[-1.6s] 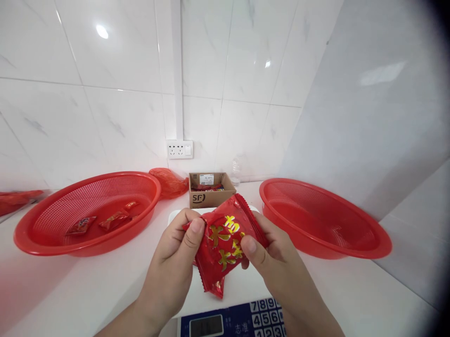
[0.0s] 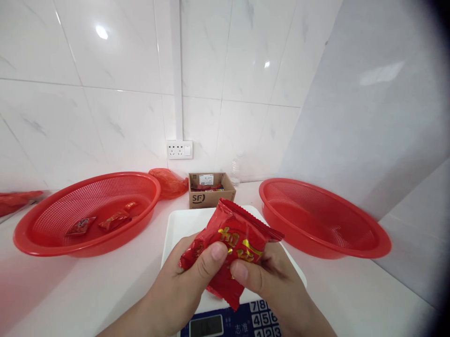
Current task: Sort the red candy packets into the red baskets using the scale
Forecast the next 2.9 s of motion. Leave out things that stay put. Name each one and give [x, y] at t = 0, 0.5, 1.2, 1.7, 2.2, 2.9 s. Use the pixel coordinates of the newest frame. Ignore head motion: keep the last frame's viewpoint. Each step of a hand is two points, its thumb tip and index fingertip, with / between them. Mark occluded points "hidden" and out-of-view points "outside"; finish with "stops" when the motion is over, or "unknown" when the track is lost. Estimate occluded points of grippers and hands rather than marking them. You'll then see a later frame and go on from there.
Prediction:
left hand: [228, 237]/[228, 270] [227, 238]/[231, 270] [240, 253]/[236, 272] [243, 254]/[245, 254] [242, 253]/[242, 257] [238, 248]/[240, 248]
right hand: [228, 262]/[207, 251] [231, 264]/[206, 250] [242, 235]/[213, 239] [254, 227]/[246, 264] [248, 226]/[249, 264] [245, 229]/[237, 251]

